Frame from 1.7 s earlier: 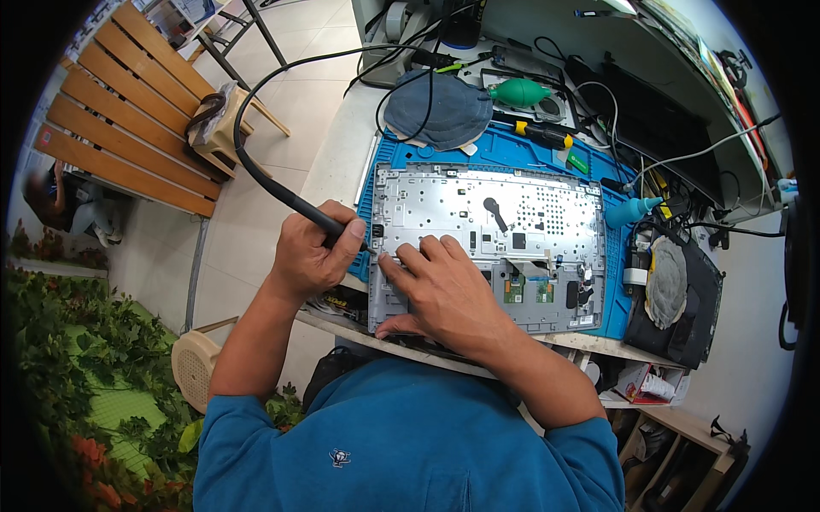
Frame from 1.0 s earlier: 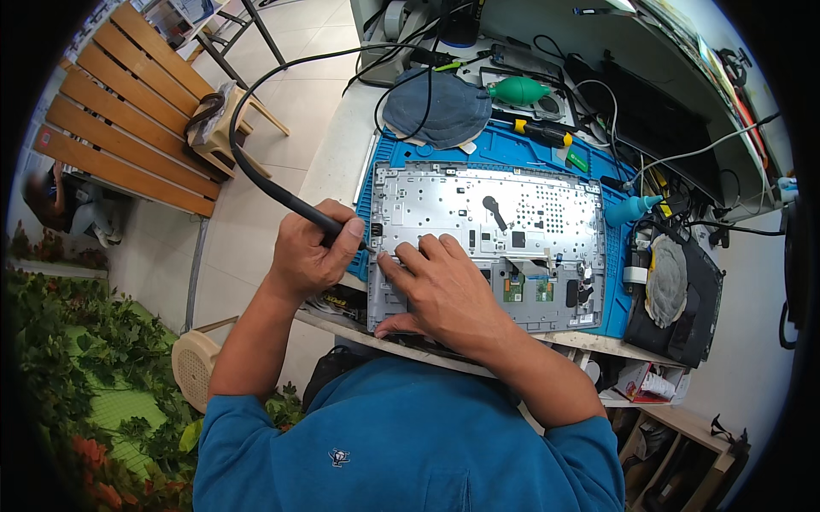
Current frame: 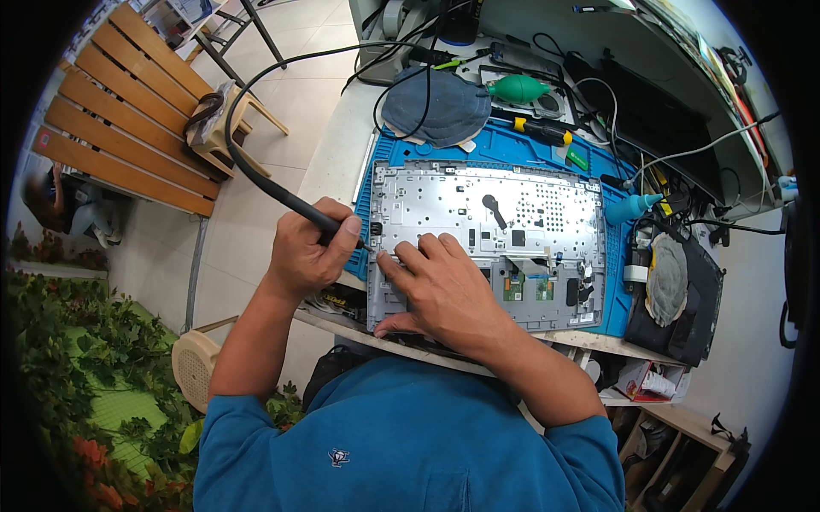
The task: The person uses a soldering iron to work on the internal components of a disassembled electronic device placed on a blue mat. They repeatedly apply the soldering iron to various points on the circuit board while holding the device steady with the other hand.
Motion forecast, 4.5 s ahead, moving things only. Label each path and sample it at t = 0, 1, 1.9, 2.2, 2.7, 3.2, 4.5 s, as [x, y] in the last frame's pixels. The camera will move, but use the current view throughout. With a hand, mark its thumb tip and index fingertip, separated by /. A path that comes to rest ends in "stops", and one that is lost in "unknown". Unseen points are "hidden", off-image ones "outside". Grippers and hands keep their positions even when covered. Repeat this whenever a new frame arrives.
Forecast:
black corded soldering iron: [319, 219] [290, 217] [281, 220] [281, 219] [276, 217] [272, 219] [293, 219]
left hand: [353, 221]/[347, 229] [320, 209]/[321, 216] [309, 207]/[310, 215] [309, 207]/[311, 213] [301, 207]/[304, 211] [297, 209]/[301, 212] [320, 212]/[323, 214]

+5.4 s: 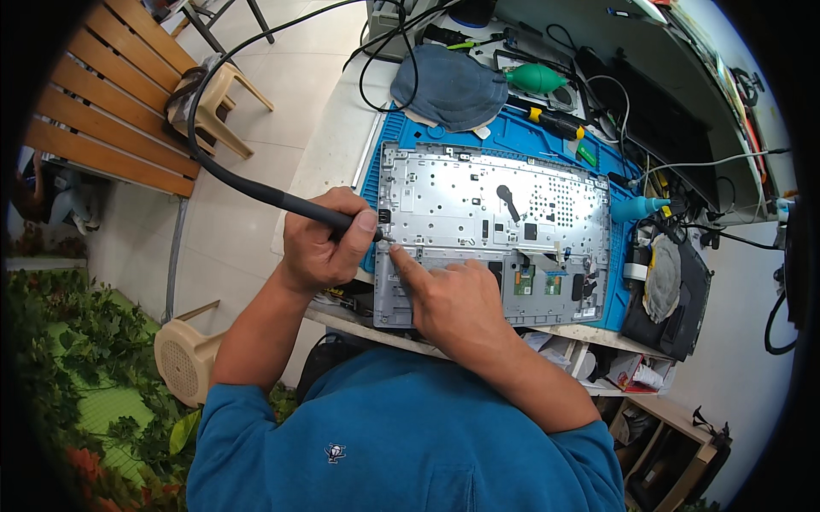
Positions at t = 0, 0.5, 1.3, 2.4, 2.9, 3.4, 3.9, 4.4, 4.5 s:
black corded soldering iron: [329, 216] [331, 216] [331, 215] [364, 240] [258, 164] [308, 189] [320, 198] stops
left hand: [366, 214]/[363, 220] [369, 214]/[364, 221] [372, 213]/[369, 222] [390, 246]/[402, 232] [284, 154]/[308, 157] [316, 187]/[334, 190] [353, 196]/[352, 206] stops

